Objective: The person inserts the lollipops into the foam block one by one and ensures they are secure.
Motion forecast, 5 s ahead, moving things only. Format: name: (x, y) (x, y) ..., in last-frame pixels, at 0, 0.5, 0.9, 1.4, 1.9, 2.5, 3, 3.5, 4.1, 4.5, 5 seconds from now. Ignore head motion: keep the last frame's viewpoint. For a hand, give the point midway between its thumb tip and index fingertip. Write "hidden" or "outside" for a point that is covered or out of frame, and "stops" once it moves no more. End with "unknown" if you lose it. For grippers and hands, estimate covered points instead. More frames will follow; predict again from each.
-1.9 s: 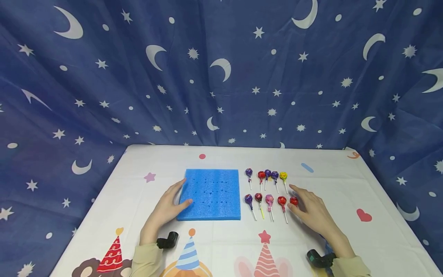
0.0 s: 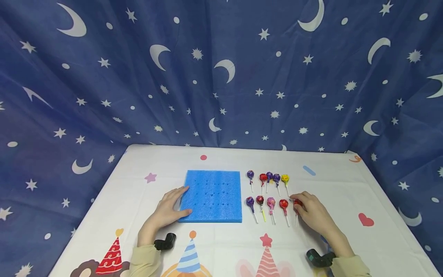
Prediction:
red lollipop: (298, 205) (300, 202) (294, 198) (283, 195) (272, 192) (250, 186) (231, 183) (216, 179) (201, 174) (197, 173) (196, 170)
right hand: (291, 201) (294, 199) (289, 196) (278, 192) (266, 190) (244, 185) (225, 181) (210, 177) (197, 173) (193, 171) (192, 169)

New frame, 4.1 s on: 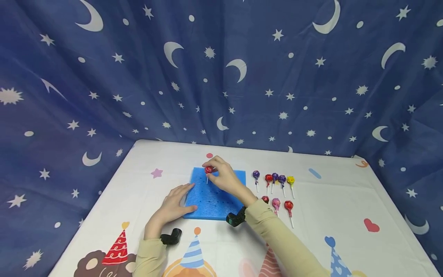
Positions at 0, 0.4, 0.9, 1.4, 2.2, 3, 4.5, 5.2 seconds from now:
right hand: (204, 170) (200, 169) (199, 167) (199, 167) (197, 169) (200, 169) (249, 186) (276, 193)

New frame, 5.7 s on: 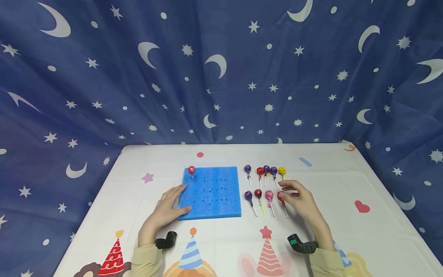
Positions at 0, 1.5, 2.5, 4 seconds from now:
red lollipop: (282, 199) (282, 198) (282, 197) (256, 188)
right hand: (278, 188) (278, 194) (279, 193) (253, 186)

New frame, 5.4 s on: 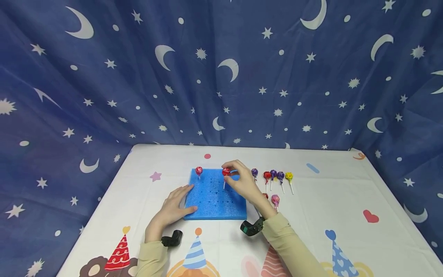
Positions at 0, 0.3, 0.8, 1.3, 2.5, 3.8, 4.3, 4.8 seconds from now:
red lollipop: (226, 175) (221, 172) (215, 170) (214, 170) (210, 172) stops
right hand: (222, 172) (218, 169) (212, 168) (210, 168) (207, 169) (223, 178) (239, 185) (260, 189)

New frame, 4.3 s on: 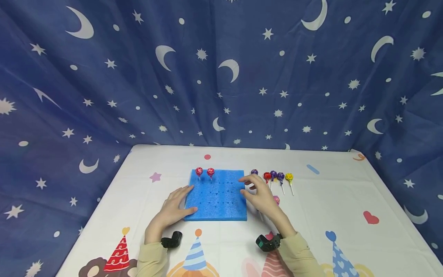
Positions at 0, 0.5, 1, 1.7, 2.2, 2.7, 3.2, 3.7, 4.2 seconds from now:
pink lollipop: (276, 200) (276, 200) (276, 200) (276, 200) (276, 202) (277, 203) (277, 200) (273, 193) (261, 187)
right hand: (239, 186) (261, 190) (273, 192) (274, 198) (273, 199) (272, 199) (273, 197) (270, 191) (258, 184)

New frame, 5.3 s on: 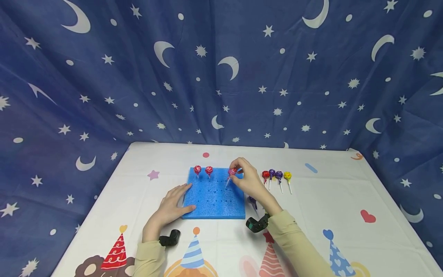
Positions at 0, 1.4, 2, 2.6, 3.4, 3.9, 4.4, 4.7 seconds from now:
pink lollipop: (232, 175) (223, 173) stops
right hand: (230, 172) (220, 172) (219, 173) (226, 175) (249, 188) (258, 193) stops

